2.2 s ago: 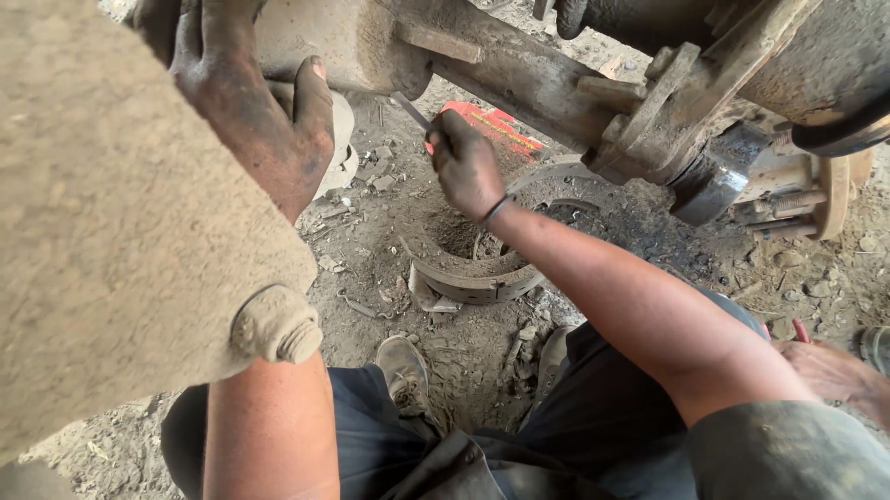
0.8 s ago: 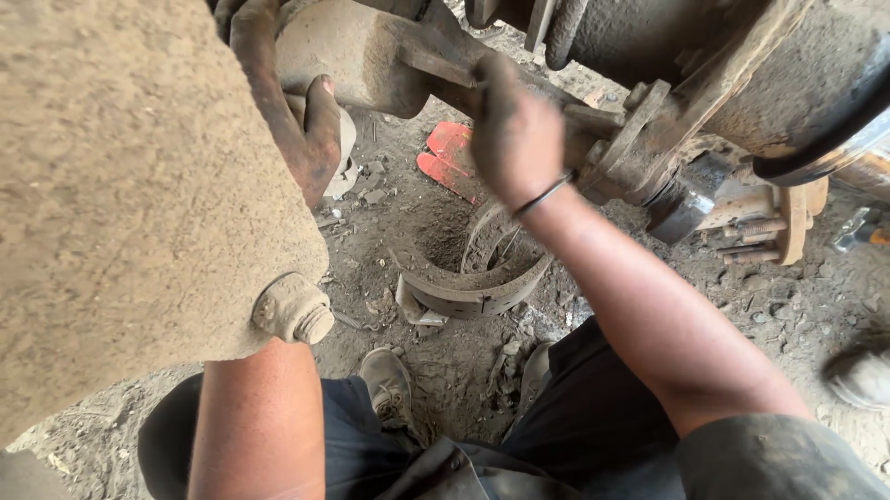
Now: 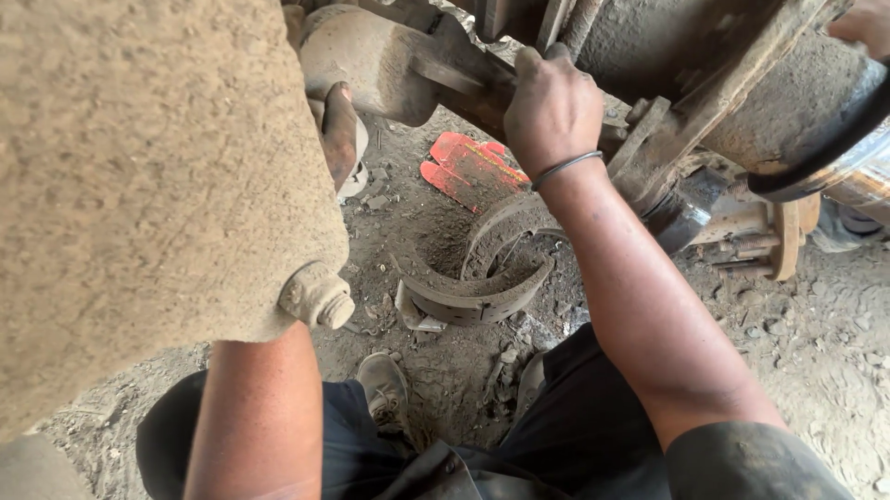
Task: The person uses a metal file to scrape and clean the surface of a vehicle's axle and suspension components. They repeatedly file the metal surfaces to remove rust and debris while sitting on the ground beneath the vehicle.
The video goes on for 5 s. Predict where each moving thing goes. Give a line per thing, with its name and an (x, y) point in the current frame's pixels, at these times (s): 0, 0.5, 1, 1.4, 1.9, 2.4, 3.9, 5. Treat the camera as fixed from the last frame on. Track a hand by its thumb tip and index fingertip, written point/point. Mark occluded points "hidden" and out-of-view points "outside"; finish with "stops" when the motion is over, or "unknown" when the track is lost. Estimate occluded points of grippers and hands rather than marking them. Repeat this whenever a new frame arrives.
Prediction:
flat metal file: hidden hidden hidden hidden hidden hidden (761, 188) (731, 174)
left hand: (345, 81)/(308, 28) (313, 68)/(282, 27) (634, 171)/(624, 120) (774, 239)/(755, 249) (777, 251)/(790, 252) (580, 104)/(591, 108) (668, 116)/(660, 73) (663, 145)/(646, 95)

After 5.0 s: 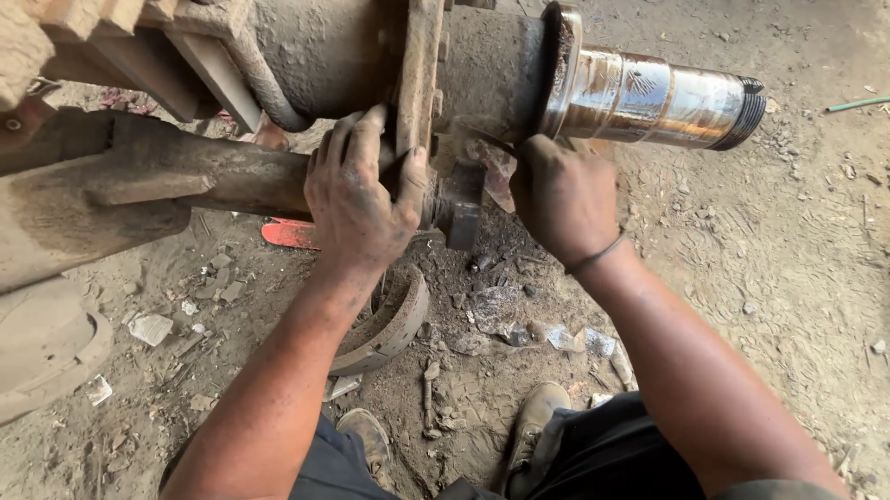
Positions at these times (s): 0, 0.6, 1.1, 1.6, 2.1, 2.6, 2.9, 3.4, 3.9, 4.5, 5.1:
flat metal file: (496, 143) (546, 125) (511, 121) (530, 136) (551, 114) (541, 95) (554, 98) (528, 109) (529, 119) (511, 163) (502, 169)
left hand: (418, 149)/(379, 109) (419, 149)/(381, 109) (420, 147)/(383, 107) (417, 146)/(383, 106) (416, 146)/(382, 107) (414, 147)/(383, 108) (410, 146)/(381, 107) (413, 148)/(381, 107) (412, 148)/(380, 107) (513, 227)/(499, 174) (429, 147)/(388, 90)
right hand: (545, 149)/(538, 161) (574, 142)/(570, 166) (554, 153)/(553, 162) (554, 159)/(551, 158) (563, 127)/(561, 136) (577, 118)/(576, 126) (573, 133)/(570, 134) (524, 165)/(525, 170) (529, 173)/(534, 178) (496, 198)/(483, 185) (497, 203)/(484, 200)

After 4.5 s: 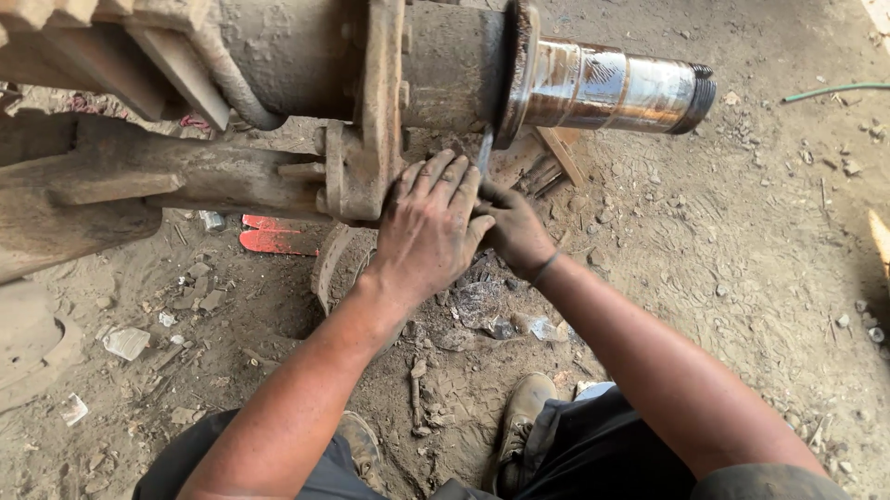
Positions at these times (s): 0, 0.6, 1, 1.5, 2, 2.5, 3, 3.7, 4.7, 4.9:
flat metal file: (484, 156) (476, 163) (472, 162) (479, 140) (471, 153) (482, 149) (493, 132) (476, 140) (516, 97) (492, 99)
left hand: (488, 217)/(471, 165) (399, 138)/(355, 82) (395, 146)/(347, 98) stops
right hand: (471, 191)/(458, 178) (472, 196)/(460, 194) (471, 194)/(457, 187) (474, 176)/(460, 179) (475, 189)/(464, 200) (484, 182)/(477, 194) (491, 167)/(483, 179) (485, 160)/(477, 175) (563, 100)/(552, 108) (552, 95)/(537, 93)

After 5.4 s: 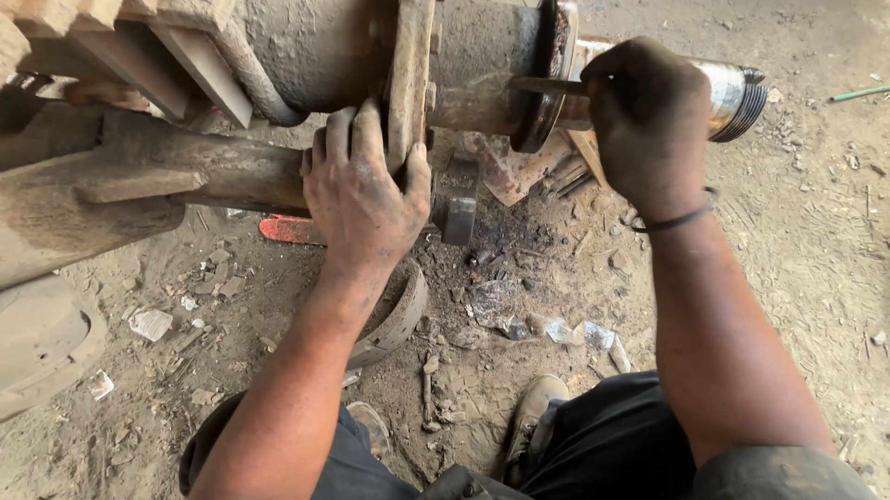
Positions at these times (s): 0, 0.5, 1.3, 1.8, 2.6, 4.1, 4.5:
flat metal file: (551, 86) (480, 117) (530, 82) (478, 109) (528, 81) (544, 73) (522, 73)
right hand: (578, 82)/(562, 84) (541, 93)/(535, 104) (558, 82)/(549, 91) (538, 85)/(529, 96) (544, 76)/(542, 91) (575, 73)/(568, 80) (549, 71)/(544, 77)

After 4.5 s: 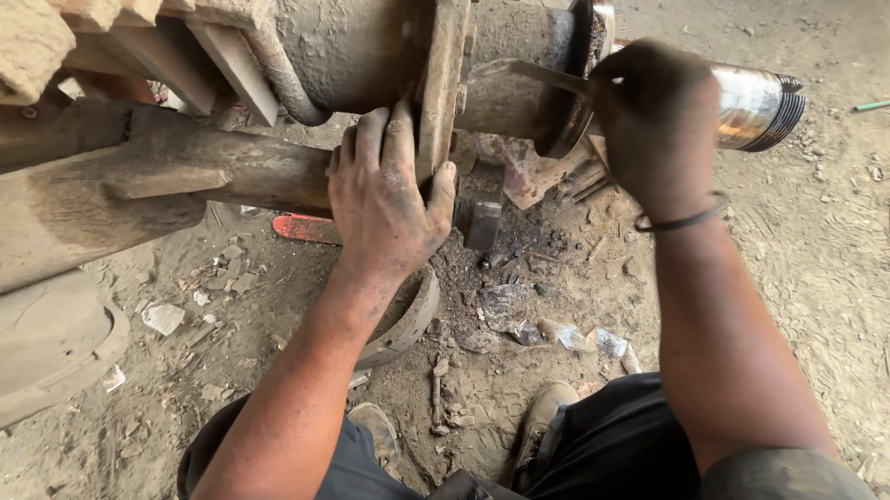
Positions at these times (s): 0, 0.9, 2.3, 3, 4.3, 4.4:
flat metal file: (552, 78) (509, 67) (472, 78) (477, 80) (526, 149) (525, 158)
right hand: (580, 76)/(574, 82) (524, 128)/(525, 80) (500, 125)/(496, 81) (518, 120)/(504, 67) (535, 183)/(540, 185) (528, 191)/(529, 188)

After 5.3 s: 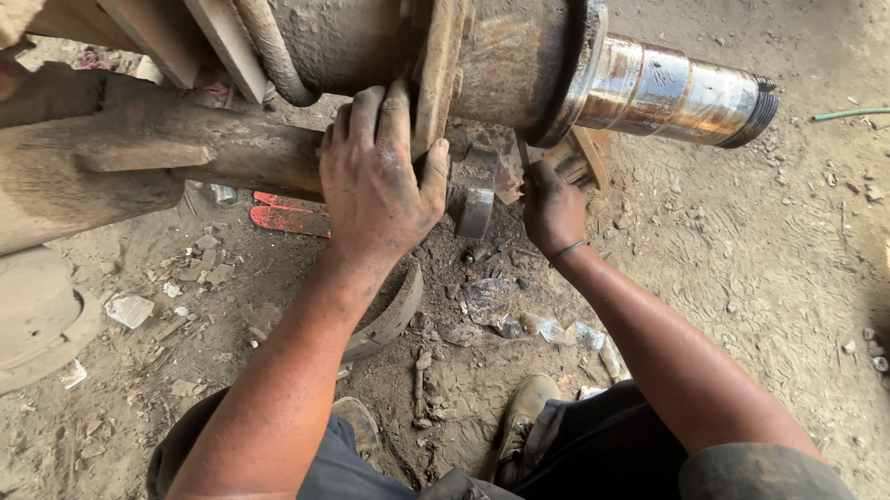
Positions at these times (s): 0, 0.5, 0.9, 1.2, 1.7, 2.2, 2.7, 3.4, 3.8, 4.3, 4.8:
flat metal file: (523, 151) (510, 141) (514, 132) (509, 153) (513, 151) (506, 133) (500, 149) (512, 147) (519, 148) (487, 131) (533, 145)
right hand: (526, 177)/(524, 176) (523, 165)/(522, 168) (516, 165)/(512, 168) (508, 185)/(503, 186) (514, 171)/(514, 172) (509, 168)/(502, 173) (506, 176)/(508, 180) (528, 176)/(528, 179) (538, 164)/(536, 181) (525, 161)/(526, 173) (540, 168)/(540, 173)

